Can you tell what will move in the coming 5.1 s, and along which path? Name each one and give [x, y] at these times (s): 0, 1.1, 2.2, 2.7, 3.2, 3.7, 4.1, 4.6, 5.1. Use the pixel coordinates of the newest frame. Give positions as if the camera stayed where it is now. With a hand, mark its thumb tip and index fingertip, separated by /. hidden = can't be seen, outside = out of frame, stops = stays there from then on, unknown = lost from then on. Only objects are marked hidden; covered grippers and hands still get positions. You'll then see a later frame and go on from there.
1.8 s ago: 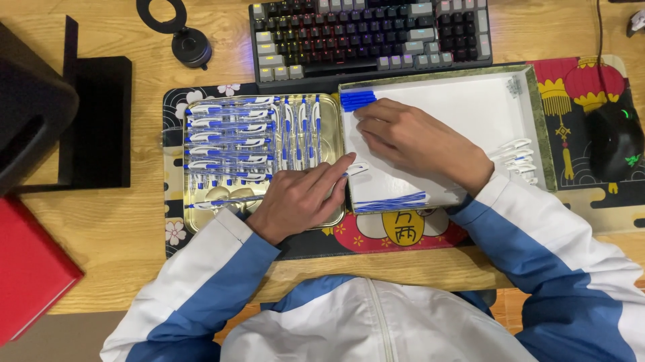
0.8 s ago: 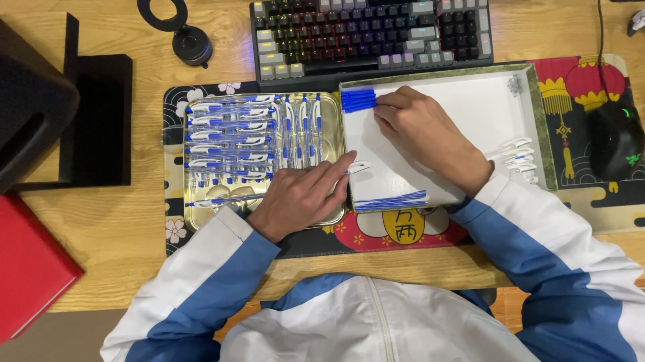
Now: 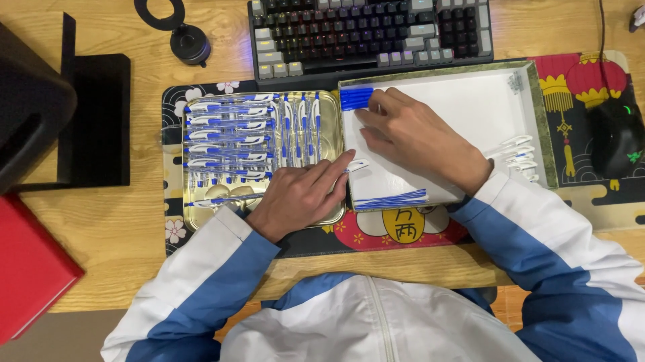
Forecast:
clear pen barrel with white clip: [352, 168] [352, 168] [353, 144] [348, 152] [331, 136] [326, 148] [341, 174] stops
thin blue ink refill: hidden hidden hidden [364, 154] [378, 133] [396, 132] [385, 161] [392, 154] [379, 185]
small metal spring: hidden hidden hidden hidden [353, 133] [365, 133] [357, 165] stops
left hand: [343, 175]/[356, 153] [345, 176]/[356, 154] [328, 161]/[348, 146] [323, 154]/[343, 150] [312, 142]/[327, 126] [334, 156]/[334, 129] [339, 172]/[347, 160] [336, 169]/[342, 163] [341, 177]/[346, 163]
right hand: [363, 130]/[359, 117] [362, 135]/[355, 117] [367, 139]/[357, 138] [360, 164]/[350, 154] [406, 143]/[397, 134] [432, 140]/[420, 135] [417, 166]/[401, 159] [419, 157]/[411, 153] [385, 189]/[388, 184]

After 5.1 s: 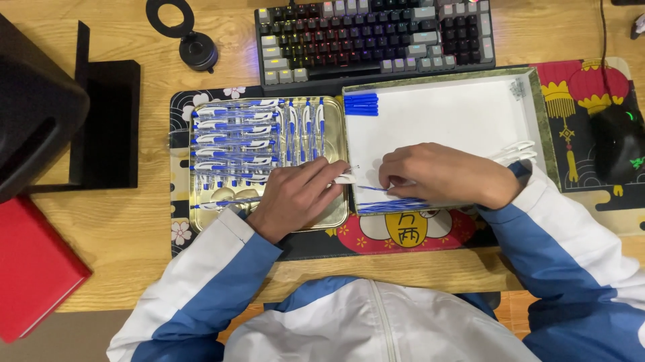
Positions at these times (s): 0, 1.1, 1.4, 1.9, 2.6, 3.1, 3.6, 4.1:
clear pen barrel with white clip: [342, 179] [346, 183] [351, 190] stops
left hand: [344, 181]/[348, 168] [345, 184]/[352, 171] [346, 191]/[361, 178] stops
right hand: [387, 194]/[390, 189] [378, 179]/[373, 171] [369, 188]/[365, 184] [522, 62]/[523, 60] [535, 72]/[540, 69] [500, 106]/[509, 106] [514, 94]/[514, 95] [536, 76]/[530, 82]

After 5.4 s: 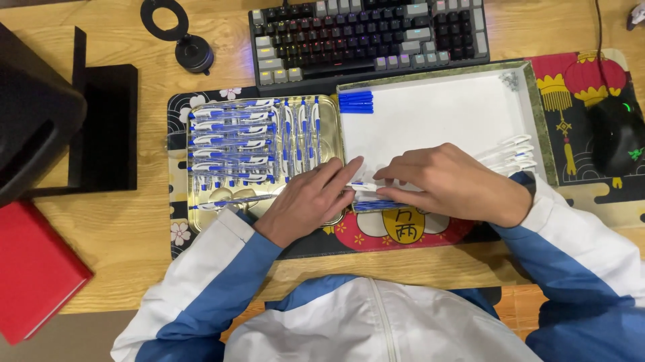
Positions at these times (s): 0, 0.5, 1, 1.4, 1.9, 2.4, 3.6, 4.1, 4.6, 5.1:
clear pen barrel with white clip: [358, 186] [364, 176] [478, 145] [481, 148] [486, 150] [486, 150] hidden hidden hidden hidden
clear pen with white clip: [316, 132] [316, 132] [316, 132] [316, 132] [316, 132] [316, 132] [316, 132] [318, 123] [333, 125] [332, 128]
left hand: [352, 189]/[362, 163] [355, 184]/[365, 157] [345, 176]/[356, 145] [344, 174]/[355, 145] [345, 176]/[358, 148] [344, 175]/[356, 147] [321, 158]/[323, 140] [319, 157]/[318, 138] [334, 170]/[338, 145] [341, 172]/[339, 155]
right hand: [382, 195]/[382, 184] [384, 180]/[377, 175] [502, 131]/[491, 114] [490, 137]/[484, 138] [498, 129]/[489, 131] [495, 126]/[492, 126] [485, 117]/[504, 134] [487, 115]/[501, 129] [483, 115]/[500, 133] [481, 114]/[498, 134]

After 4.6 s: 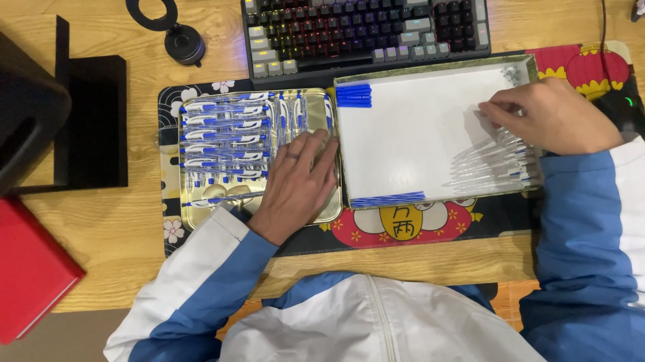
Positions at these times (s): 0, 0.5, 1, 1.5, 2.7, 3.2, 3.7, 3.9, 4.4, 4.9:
clear pen with white clip: [329, 121] [328, 124] [328, 128] [328, 129] [328, 122] [327, 130] [326, 137] [325, 134] [352, 131] [372, 137]
blue pen plunger: hidden hidden hidden hidden hidden hidden hidden hidden [377, 112] [398, 121]
left hand: [330, 166]/[335, 141] [338, 169]/[335, 150] [331, 162]/[327, 149] [327, 165]/[329, 144] [328, 171]/[330, 125] [331, 173]/[326, 136] [321, 175]/[318, 131] [321, 170]/[319, 131] [339, 154]/[350, 128] [362, 150]/[372, 133]
right hand: [484, 109]/[500, 128] [481, 109]/[498, 129] [449, 114]/[469, 126] [444, 111]/[466, 126] [439, 115]/[457, 129] [441, 113]/[458, 126] [441, 113]/[460, 128] [440, 114]/[455, 127] [398, 138]/[414, 152] [377, 172]/[403, 187]

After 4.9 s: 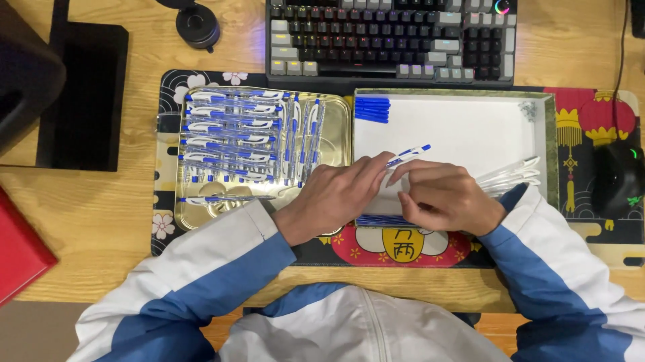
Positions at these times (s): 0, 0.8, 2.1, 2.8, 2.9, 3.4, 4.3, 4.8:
clear pen with white clip: [395, 161] [389, 151] [404, 170] [399, 166] stops
blue pen plunger: [423, 148] [411, 132] hidden [431, 121] [424, 125] [417, 122] [404, 117] [404, 112]
right hand: [395, 197]/[417, 215] [400, 187]/[408, 205] [425, 139]/[441, 183] [442, 126]/[443, 116] [437, 128]/[438, 120] [405, 107]/[397, 99] [413, 96]/[422, 96] [414, 115]/[426, 112]

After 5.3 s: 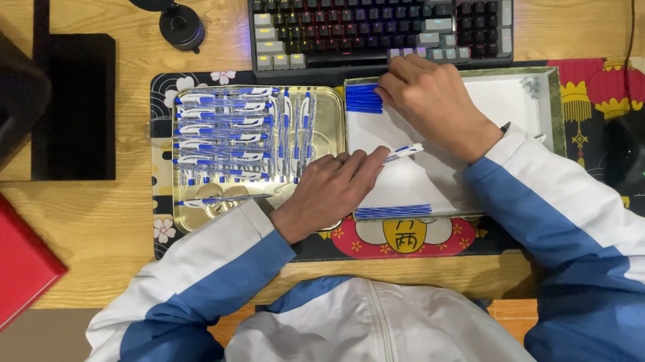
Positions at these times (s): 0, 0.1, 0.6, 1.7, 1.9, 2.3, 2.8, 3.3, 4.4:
clear pen with white clip: [395, 155] [395, 155] [395, 155] [394, 154] [394, 154] [393, 154] [393, 154] [399, 160] [379, 139]
left hand: [378, 167]/[383, 151] [377, 167]/[383, 151] [377, 167]/[385, 151] [374, 169]/[386, 149] [375, 168]/[387, 148] [373, 167]/[386, 148] [375, 168]/[387, 149] [374, 166]/[391, 151] [360, 158]/[370, 133]
right hand: [377, 88]/[392, 85] [377, 89]/[391, 85] [368, 108]/[390, 104] [365, 104]/[375, 106] [365, 104]/[374, 105] [365, 103]/[374, 103] [367, 104]/[377, 106] [388, 125]/[393, 127] [470, 126]/[464, 116]

